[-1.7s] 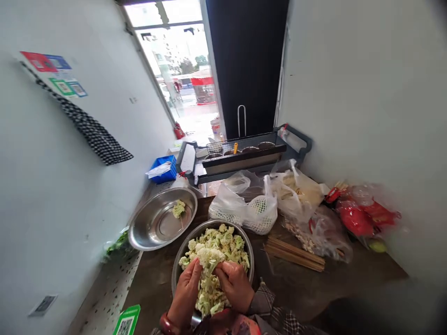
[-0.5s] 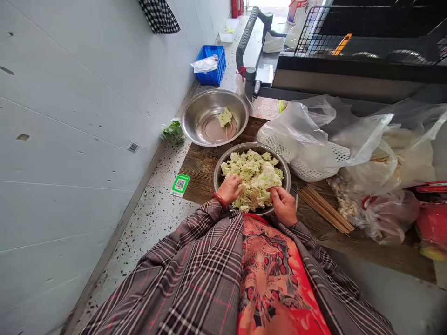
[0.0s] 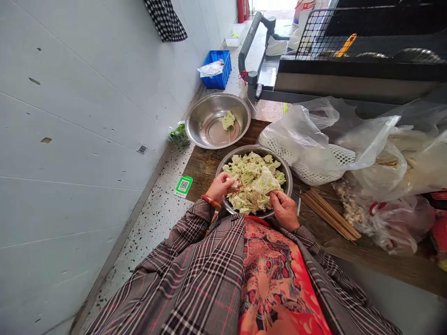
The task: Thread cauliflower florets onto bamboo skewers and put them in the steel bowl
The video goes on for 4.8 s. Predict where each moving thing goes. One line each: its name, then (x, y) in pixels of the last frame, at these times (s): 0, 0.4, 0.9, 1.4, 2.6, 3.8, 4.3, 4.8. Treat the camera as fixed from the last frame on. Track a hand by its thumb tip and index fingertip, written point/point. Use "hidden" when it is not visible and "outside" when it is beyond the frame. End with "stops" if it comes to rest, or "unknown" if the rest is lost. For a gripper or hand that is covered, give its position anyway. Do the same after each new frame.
bamboo skewer of cauliflower florets: (265, 183) (262, 186) (259, 190) (258, 190) (260, 189) (257, 193) (255, 188) (252, 175)
small cauliflower floret: (233, 182) (239, 180) (238, 180) (240, 177) (241, 179) (243, 186) (244, 180) hidden
left hand: (237, 180)/(231, 180) (238, 174)/(238, 177) (244, 180)/(242, 178) (244, 180)/(243, 175) (247, 185)/(241, 177) (249, 191)/(244, 185) (248, 184)/(243, 176) (251, 176)/(250, 173)
right hand: (271, 194)/(266, 197) (268, 198)/(263, 200) (266, 201)/(262, 205) (266, 202)/(262, 206) (267, 201)/(263, 204) (266, 204)/(261, 207) (264, 201)/(258, 204) (260, 192)/(252, 189)

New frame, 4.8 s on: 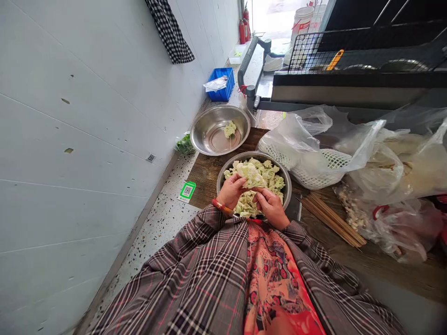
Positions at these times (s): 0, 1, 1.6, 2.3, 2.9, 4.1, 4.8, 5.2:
bamboo skewer of cauliflower florets: (250, 178) (250, 178) (250, 181) (250, 182) (254, 186) (271, 190) (271, 189) (264, 189)
left hand: (248, 179)/(248, 176) (256, 183)/(254, 184) (248, 173)/(249, 174) (243, 169)/(244, 171) (246, 175)/(241, 177) (235, 189)/(235, 186) (242, 185)/(247, 178) (237, 184)/(238, 172)
right hand: (257, 194)/(251, 192) (256, 193)/(251, 198) (256, 196)/(251, 199) (258, 196)/(253, 198) (256, 198)/(252, 200) (274, 202)/(269, 204) (275, 202)/(270, 203) (269, 201)/(264, 203)

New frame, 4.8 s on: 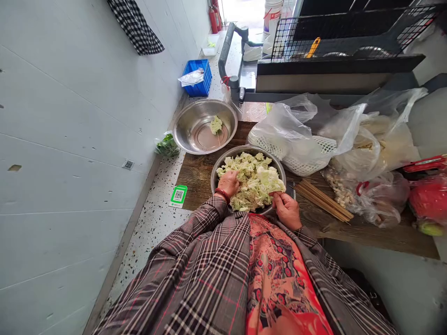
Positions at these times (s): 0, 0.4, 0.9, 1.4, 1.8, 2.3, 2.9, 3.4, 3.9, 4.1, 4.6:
bamboo skewer of cauliflower florets: (269, 181) (262, 182) (264, 183) (262, 184) (255, 188) (256, 188) (254, 187) stops
left hand: (237, 182)/(242, 174) (234, 181)/(233, 169) (238, 174)/(232, 173) (235, 173)/(230, 174) (235, 174)/(234, 174) (241, 177)/(236, 173) (236, 176)/(229, 176) (234, 174)/(228, 174) (234, 175)/(229, 175) stops
right hand: (275, 194)/(269, 196) (269, 194)/(263, 196) (270, 196)/(264, 198) (270, 197)/(263, 199) (265, 201)/(260, 203) (266, 200)/(261, 202) (263, 199)/(260, 204) stops

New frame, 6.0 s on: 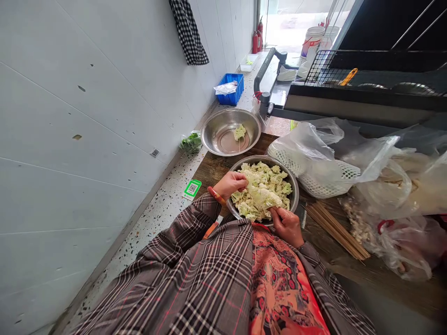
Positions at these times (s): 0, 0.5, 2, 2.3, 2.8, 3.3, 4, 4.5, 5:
bamboo skewer of cauliflower florets: (264, 198) (265, 193) (272, 192) (272, 192) (270, 192) (272, 189) (271, 193) (270, 186) (262, 182)
small cauliflower floret: (249, 182) (254, 178) (262, 176) (262, 176) (264, 175) (267, 173) hidden hidden hidden
left hand: (250, 184)/(246, 187) (257, 179)/(252, 184) (261, 176)/(259, 183) (260, 177)/(256, 185) (263, 179)/(257, 185) (267, 177)/(265, 181) (269, 178)/(264, 185) (267, 171)/(266, 176) (260, 168)/(257, 170)
right hand: (271, 211)/(272, 220) (273, 208)/(267, 209) (278, 209)/(272, 210) (277, 210)/(271, 211) (276, 211)/(270, 213) (278, 208)/(271, 210) (276, 209)/(271, 211) (275, 203)/(268, 206) (267, 199)/(260, 198)

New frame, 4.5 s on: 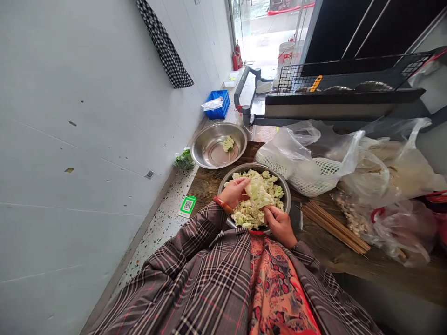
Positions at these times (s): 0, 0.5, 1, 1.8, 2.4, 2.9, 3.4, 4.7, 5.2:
bamboo skewer of cauliflower florets: (258, 194) (249, 191) (248, 194) (245, 171) (227, 163) (204, 139) (214, 141) (218, 143) (218, 143)
left hand: (252, 179)/(253, 184) (245, 178)/(243, 180) (244, 181)/(244, 184) (249, 198)/(251, 197) (236, 188)/(238, 189) (215, 150)/(213, 151) (221, 153)/(222, 154) (220, 156)/(219, 152) (234, 184)/(232, 181)
right hand: (265, 209)/(260, 213) (257, 207)/(252, 207) (258, 210)/(252, 208) (250, 187)/(247, 186) (229, 180)/(232, 178) (252, 208)/(258, 207) (252, 211)/(258, 216) (259, 202)/(256, 203) unknown

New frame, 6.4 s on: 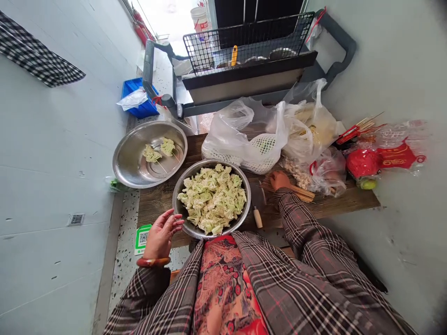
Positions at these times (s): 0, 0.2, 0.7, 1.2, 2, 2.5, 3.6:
cauliflower floret with stem: hidden hidden hidden hidden hidden (215, 176) (185, 197)
small cleaver with wooden handle: (257, 202) (257, 202) (257, 202) (257, 202) (257, 202) (257, 202) (262, 194)
left hand: (176, 217)/(175, 211) (176, 215)/(175, 210) (180, 210)/(179, 207) (179, 215)/(179, 212) (212, 182)/(215, 176) (209, 180)/(211, 177) (173, 194)/(178, 196)
right hand: (271, 177)/(271, 176) (270, 177)/(271, 178) (263, 182)/(263, 182) (245, 177)/(243, 176) (242, 188)/(241, 184) unknown

